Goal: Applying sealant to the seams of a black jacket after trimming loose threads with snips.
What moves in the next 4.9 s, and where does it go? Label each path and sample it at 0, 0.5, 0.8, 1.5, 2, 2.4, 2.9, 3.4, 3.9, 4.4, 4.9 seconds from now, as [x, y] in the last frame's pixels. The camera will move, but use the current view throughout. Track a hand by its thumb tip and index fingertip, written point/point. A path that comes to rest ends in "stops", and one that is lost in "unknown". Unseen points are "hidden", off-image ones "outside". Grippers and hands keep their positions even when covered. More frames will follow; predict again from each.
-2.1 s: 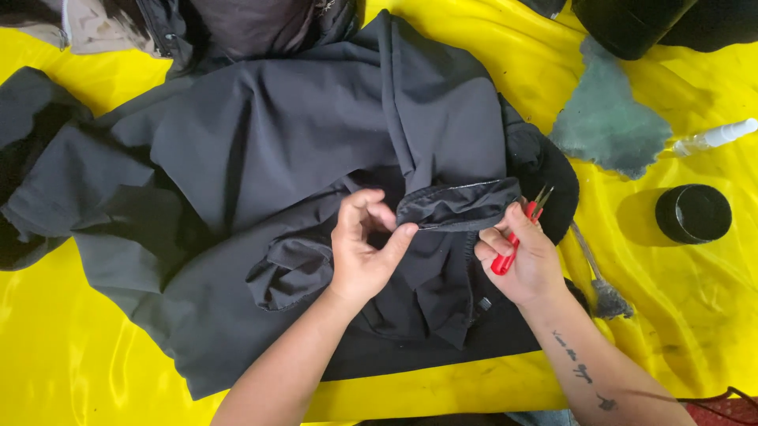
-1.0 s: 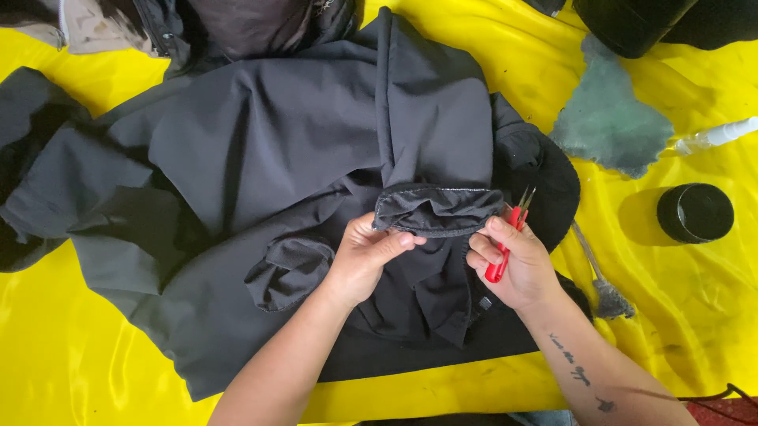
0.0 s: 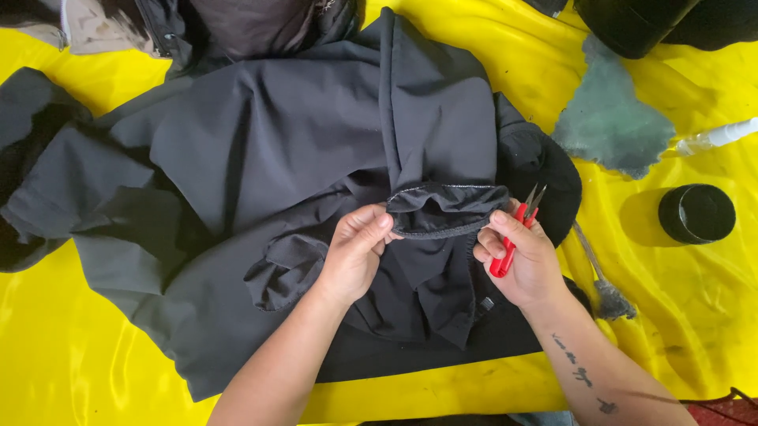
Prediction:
red thread snips: [516, 233] [513, 233] [515, 231] [479, 257] [462, 258] [460, 262] [457, 260] [462, 261] [461, 259] [463, 262] [453, 255]
left hand: [389, 215]/[401, 228] [390, 216]/[397, 228] [411, 235]/[418, 232] [414, 230]/[424, 225] [423, 238]/[431, 245] [433, 241]/[435, 252] [436, 243]/[441, 254] [428, 237]/[432, 240] [432, 241]/[436, 238] [435, 241]/[439, 241] [410, 222]/[418, 222]
right hand: [498, 219]/[498, 215] [496, 219]/[494, 214] [496, 215]/[497, 213] [455, 259]/[460, 266] [437, 258]/[440, 266] [438, 260]/[442, 274] [445, 255]/[451, 281] [436, 257]/[449, 274] [436, 257]/[442, 271] [444, 255]/[441, 278] [448, 255]/[444, 277]

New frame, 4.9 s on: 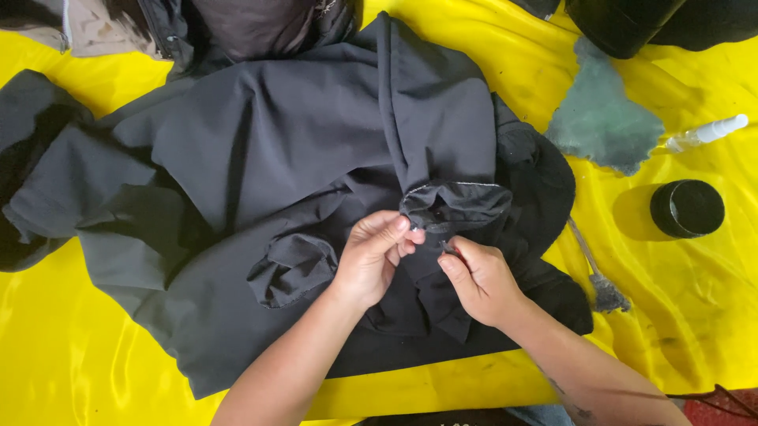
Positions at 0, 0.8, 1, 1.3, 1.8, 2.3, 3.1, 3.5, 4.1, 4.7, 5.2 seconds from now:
black hooded jacket: [320, 207] [322, 210] [323, 216] [305, 216] [286, 230] [290, 230] [312, 211] stops
red thread snips: [450, 250] [498, 236] [486, 229] [511, 241] [487, 242] [478, 238] [431, 257] stops
left hand: [409, 219]/[416, 219] [403, 215]/[402, 221] [428, 240]/[430, 248] [404, 274]/[407, 281] [357, 302]/[356, 278] [372, 257]/[369, 239] [402, 236]/[406, 223] [407, 238]/[397, 225] [409, 243]/[400, 232] [406, 236]/[394, 226] [401, 228]/[389, 223]
right hand: [446, 250]/[442, 272] [448, 250]/[483, 207] [457, 241]/[466, 216] [477, 257]/[477, 231] [460, 242]/[453, 230] [460, 232]/[482, 192] [409, 262]/[410, 251] [409, 260]/[412, 257] [411, 259]/[416, 254] [415, 254]/[418, 254] [409, 260]/[416, 257]

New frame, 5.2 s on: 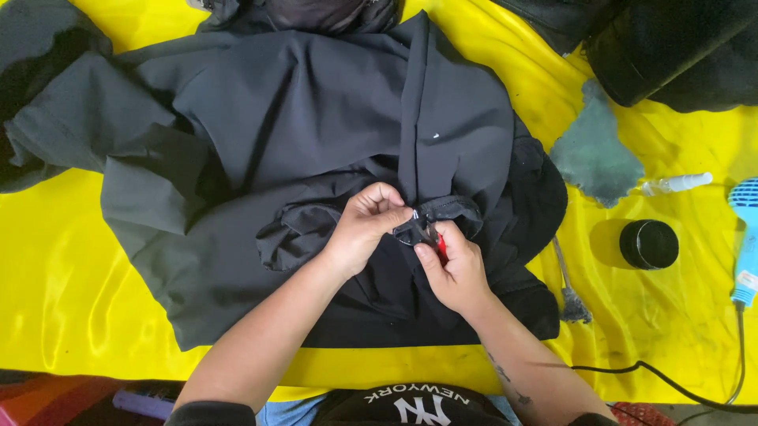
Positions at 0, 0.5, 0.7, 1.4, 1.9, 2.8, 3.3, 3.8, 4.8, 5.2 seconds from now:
black hooded jacket: [326, 183] [325, 184] [323, 184] [327, 184] [326, 185] [345, 190] [361, 196] [361, 199] [333, 202] [325, 203]
red thread snips: [439, 243] [435, 241] [437, 241] [437, 241] [435, 234] [512, 248] [523, 233] [511, 219] [490, 230] [489, 238]
left hand: [413, 213]/[402, 206] [418, 216]/[414, 210] [415, 218]/[416, 213] [415, 224]/[421, 222] [415, 225]/[421, 223] [346, 217]/[356, 201] [258, 282]/[237, 236] [357, 231]/[356, 200] [222, 220]/[221, 200] [239, 251]/[238, 226]
right hand: [419, 242]/[425, 241] [418, 240]/[420, 238] [421, 241]/[421, 240] [426, 242]/[422, 242] [434, 237]/[425, 242] [528, 223]/[516, 219] [537, 209]/[529, 205] [504, 205]/[571, 188] [600, 158]/[569, 139] [426, 249]/[440, 194]

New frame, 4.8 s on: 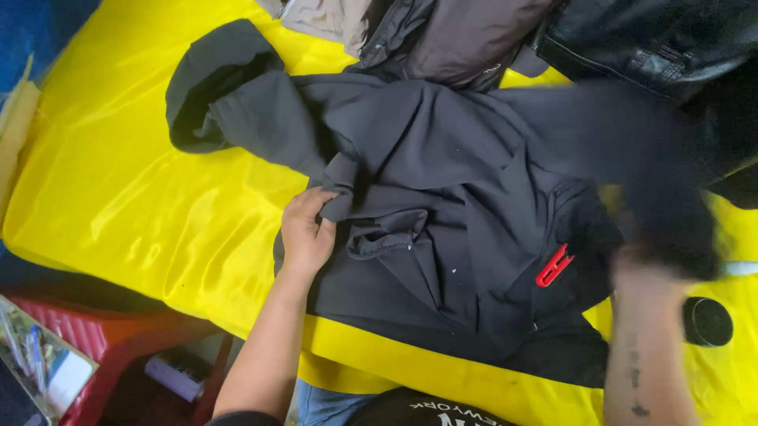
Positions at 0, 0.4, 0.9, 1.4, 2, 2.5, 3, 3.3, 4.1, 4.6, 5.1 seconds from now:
black hooded jacket: [426, 213] [424, 211] [429, 220] [456, 222] [488, 228] [478, 221] [481, 223] [483, 219] [483, 216] [478, 220] [473, 217]
red thread snips: [553, 266] [550, 275] [547, 285] [554, 279] [617, 309] [567, 254] [569, 257] [571, 259] [572, 263] [569, 266] [578, 260]
left hand: [333, 210]/[338, 193] [350, 233]/[348, 216] [241, 118]/[237, 126] [491, 219]/[492, 207] [476, 221]/[481, 184] [485, 212]/[488, 192] [486, 207]/[487, 202] [472, 207]/[478, 215] [470, 235]/[481, 224] [472, 226]/[476, 221] [422, 190]/[419, 180]
right hand: [665, 218]/[636, 201] [486, 277]/[506, 231] [535, 275]/[542, 249] [542, 270]/[547, 250] [593, 305]/[600, 276] [543, 238]/[567, 224] [537, 246]/[556, 236] [537, 250]/[552, 248] [554, 254]/[550, 249] [538, 260]/[539, 250] [553, 249]/[560, 248]

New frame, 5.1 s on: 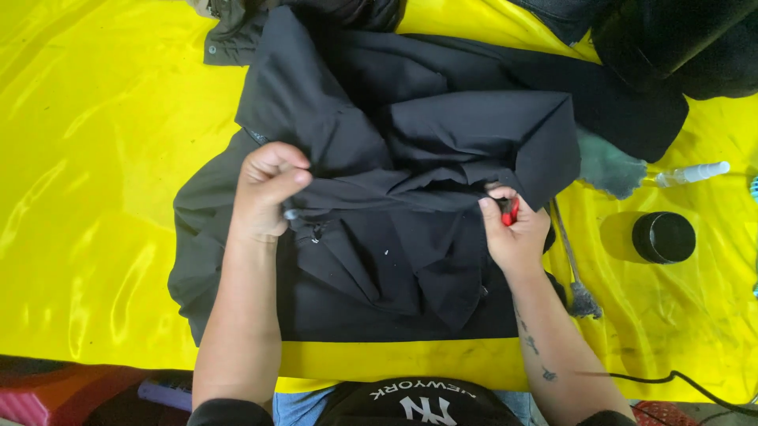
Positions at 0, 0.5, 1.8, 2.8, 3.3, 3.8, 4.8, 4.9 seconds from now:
black hooded jacket: [385, 189] [390, 188] [381, 190] [392, 182] [403, 189] [420, 185] [402, 192] [403, 192]
red thread snips: [510, 212] [504, 212] [546, 211] [518, 212] [501, 229] [533, 220] [534, 223] [505, 237]
left hand: [312, 175]/[307, 163] [381, 190]/[381, 189] [401, 214]/[391, 232] [486, 241]/[481, 220] [479, 241]/[472, 238] [325, 178]/[321, 179] [329, 198]/[315, 179] [293, 175]/[276, 166]
right hand: [486, 202]/[492, 200] [485, 203]/[489, 196] [513, 199]/[513, 202] [482, 205]/[490, 208] [470, 230]/[477, 231] [501, 223]/[503, 217] [490, 239]/[502, 235] [466, 255]/[475, 242]

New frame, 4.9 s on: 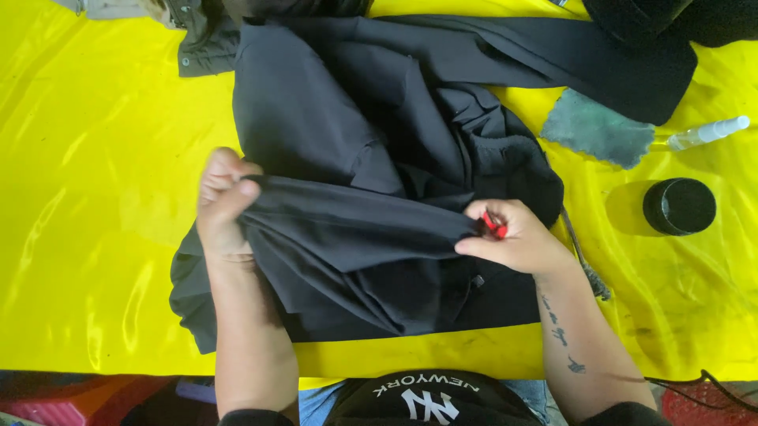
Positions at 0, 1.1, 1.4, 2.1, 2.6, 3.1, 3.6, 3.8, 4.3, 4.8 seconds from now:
black hooded jacket: [379, 189] [385, 182] [385, 172] [395, 185] [387, 191] [392, 188] stops
red thread snips: [494, 225] [523, 203] [499, 215] [523, 216] [497, 217] [497, 218] [496, 217] [496, 217] [496, 212] [515, 205]
left hand: [261, 185]/[245, 177] [441, 255]/[417, 199] [429, 229]/[434, 205] [299, 211]/[293, 205] [280, 213]/[284, 217] [292, 223]/[286, 218] [293, 225]/[287, 216] [297, 224]/[291, 211] [368, 231]/[364, 191] [352, 244]/[364, 226]
right hand: [454, 247]/[462, 232] [492, 194]/[494, 199] [456, 221]/[472, 205] [503, 229]/[502, 238] [476, 226]/[466, 224] [476, 227]/[465, 228] [476, 226]/[465, 227] [475, 227]/[465, 227] [465, 223]/[468, 231] [502, 188]/[506, 188]

